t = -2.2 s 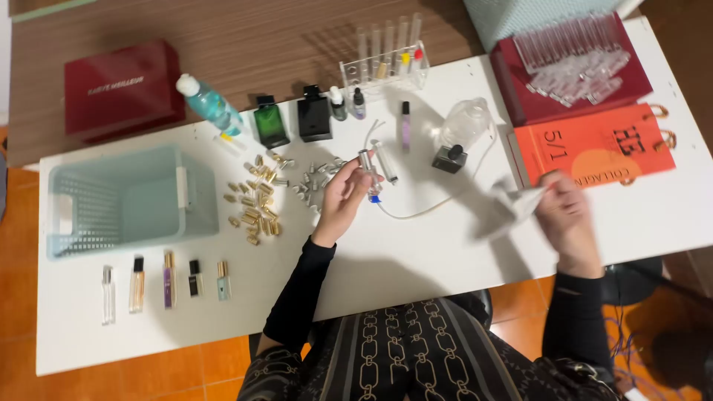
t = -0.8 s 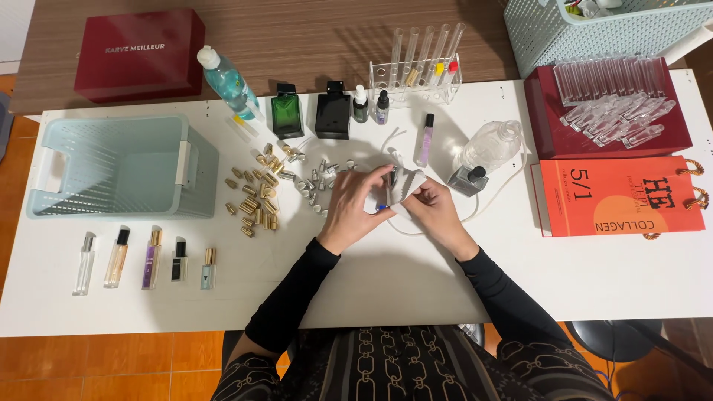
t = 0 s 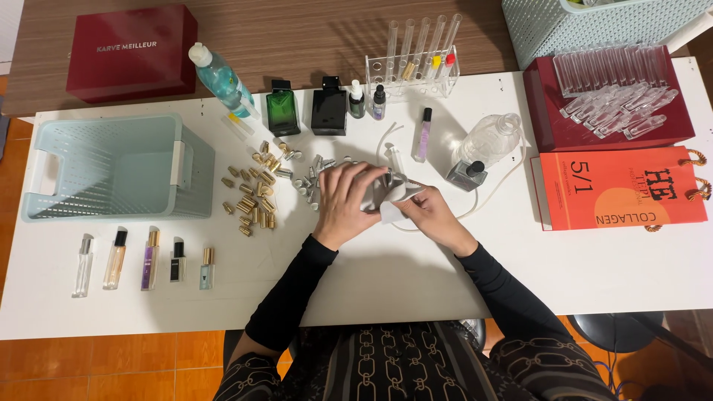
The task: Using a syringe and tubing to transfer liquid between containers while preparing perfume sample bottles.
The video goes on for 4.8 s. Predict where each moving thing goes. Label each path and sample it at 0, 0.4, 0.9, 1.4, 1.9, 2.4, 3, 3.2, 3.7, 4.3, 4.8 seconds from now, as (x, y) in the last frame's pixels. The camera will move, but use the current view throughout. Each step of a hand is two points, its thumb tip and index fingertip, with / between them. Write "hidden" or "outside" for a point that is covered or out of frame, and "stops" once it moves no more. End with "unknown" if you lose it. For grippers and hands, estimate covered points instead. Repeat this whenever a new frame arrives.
left hand: (394, 204)/(381, 168) (381, 201)/(383, 171) (389, 201)/(382, 170) (392, 204)/(379, 163) (390, 203)/(373, 164) (391, 211)/(379, 170) (401, 215)/(371, 166) (389, 207)/(366, 161) (389, 213)/(380, 171) (391, 214)/(381, 175) (395, 214)/(390, 175)
right hand: (396, 204)/(393, 199) (396, 203)/(397, 204) (393, 205)/(389, 194) (392, 207)/(384, 187) (390, 208)/(382, 192) (393, 208)/(384, 189) (405, 194)/(395, 182) (408, 189)/(396, 187) (394, 202)/(385, 200) (394, 210)/(386, 203) (398, 210)/(387, 195)

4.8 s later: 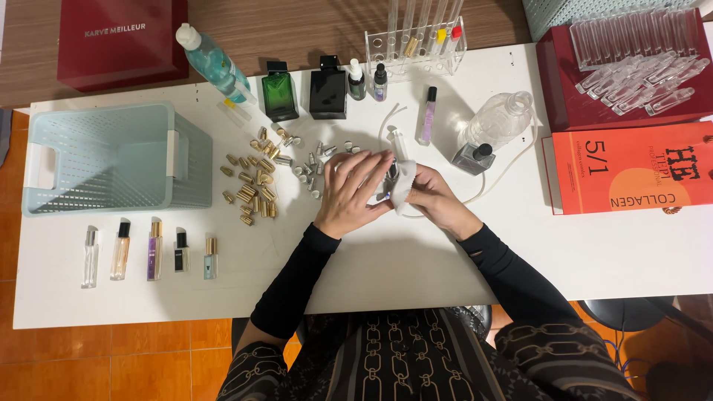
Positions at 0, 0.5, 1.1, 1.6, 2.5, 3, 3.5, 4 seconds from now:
right hand: (400, 193)/(389, 177) (395, 194)/(389, 180) (394, 193)/(388, 184) (398, 192)/(390, 179) (398, 190)/(394, 187) stops

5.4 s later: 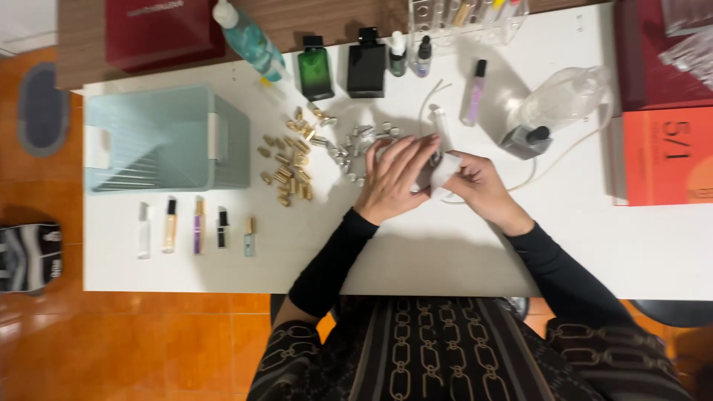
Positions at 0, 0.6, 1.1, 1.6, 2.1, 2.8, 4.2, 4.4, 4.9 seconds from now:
small clear glass bottle with silver top: (435, 165) (435, 165) (436, 163) (447, 89) (439, 86) (455, 146) (443, 95) (452, 106) (453, 129)
light grey wiping cloth: (443, 174) (438, 174) (448, 173) (466, 101) (454, 106) (468, 162) (452, 128) (450, 145) (457, 161)
left hand: (433, 179)/(436, 140) (435, 178)/(435, 138) (447, 183)/(437, 139) (442, 123)/(463, 41) (444, 133)/(441, 45) (462, 168)/(476, 108) (432, 134)/(443, 60) (434, 137)/(457, 72) (452, 153)/(467, 97)
right hand: (441, 181)/(434, 167) (443, 174)/(431, 165) (444, 185)/(436, 167) (461, 120)/(450, 80) (459, 136)/(446, 75) (475, 144)/(451, 129) (446, 108)/(451, 54) (447, 113)/(441, 96) (464, 125)/(453, 91)

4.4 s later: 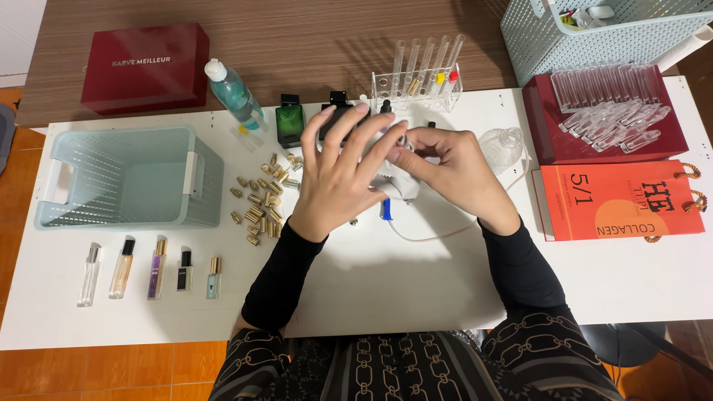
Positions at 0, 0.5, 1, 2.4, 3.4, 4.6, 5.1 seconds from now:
small clear glass bottle with silver top: (398, 150) (399, 166) (403, 165) hidden hidden hidden hidden
left hand: (386, 175)/(399, 123) (400, 185)/(407, 140) (408, 195)/(410, 139) (411, 200)/(402, 139) (411, 220)/(416, 154) (413, 212)/(417, 147) (406, 210)/(415, 145)
right hand: (395, 155)/(390, 144) (407, 163)/(398, 140) (405, 165)/(422, 163) (401, 163)/(430, 129) (412, 181)/(402, 175) (416, 166)/(404, 169) (412, 159)/(398, 156)

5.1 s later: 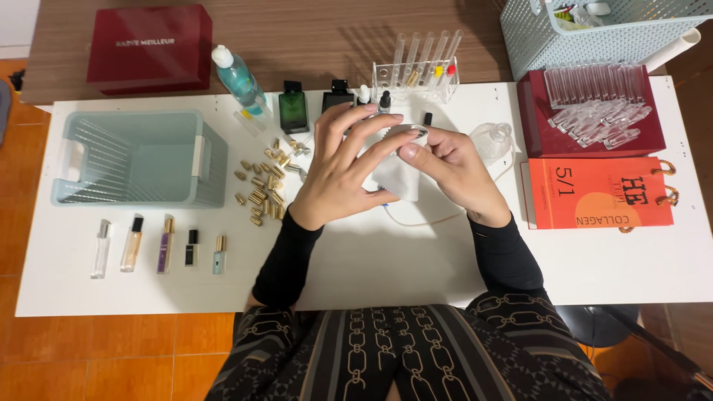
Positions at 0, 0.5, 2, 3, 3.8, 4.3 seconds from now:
small clear glass bottle with silver top: hidden (400, 144) (401, 149) (396, 145) (403, 157) (408, 158)
light grey wiping cloth: (398, 174) (400, 156) (399, 137) (405, 121) (401, 142) (404, 141)
left hand: (400, 197)/(410, 135) (407, 183)/(397, 119) (407, 177)/(395, 120) (403, 171)/(386, 118) (407, 182)/(400, 124) (413, 186)/(407, 131)
right hand: (407, 148)/(394, 145) (410, 138)/(401, 143) (404, 139)/(395, 134) (423, 138)/(408, 131) (403, 144)/(389, 147) (396, 151)/(388, 148)

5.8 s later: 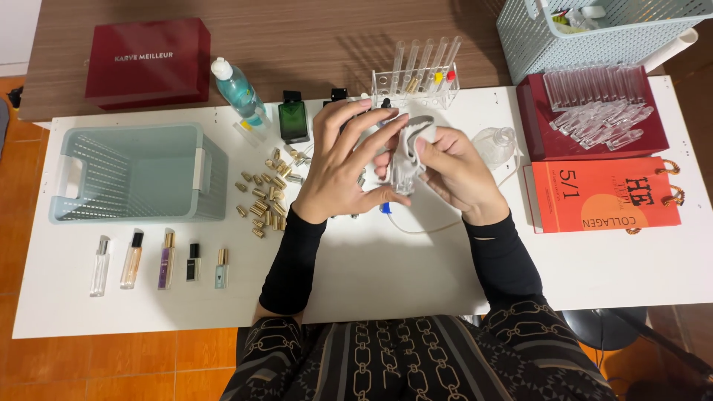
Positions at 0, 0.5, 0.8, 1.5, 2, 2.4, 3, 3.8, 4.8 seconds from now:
small clear glass bottle with silver top: (404, 167) (411, 166) (411, 163) (405, 160) (408, 157) (411, 154) (405, 155) (402, 158) (408, 161)
light grey wiping cloth: (413, 145) (416, 145) (418, 141) (410, 137) (409, 141) (407, 143) (400, 139) (397, 136) (402, 146)
left hand: (415, 201)/(402, 120) (419, 194)/(409, 131) (419, 191)/(407, 128) (413, 185)/(402, 123) (413, 182)/(396, 125) (418, 167)/(399, 122) (415, 181)/(392, 118) (411, 182)/(398, 124) (415, 188)/(401, 125)
right hand: (420, 140)/(391, 142) (412, 150)/(399, 150) (410, 148)/(397, 140) (406, 152)/(393, 132) (405, 150)/(407, 140) (403, 148)/(395, 148) (409, 134)/(392, 143) (401, 141)/(406, 123) (419, 141)/(407, 149)

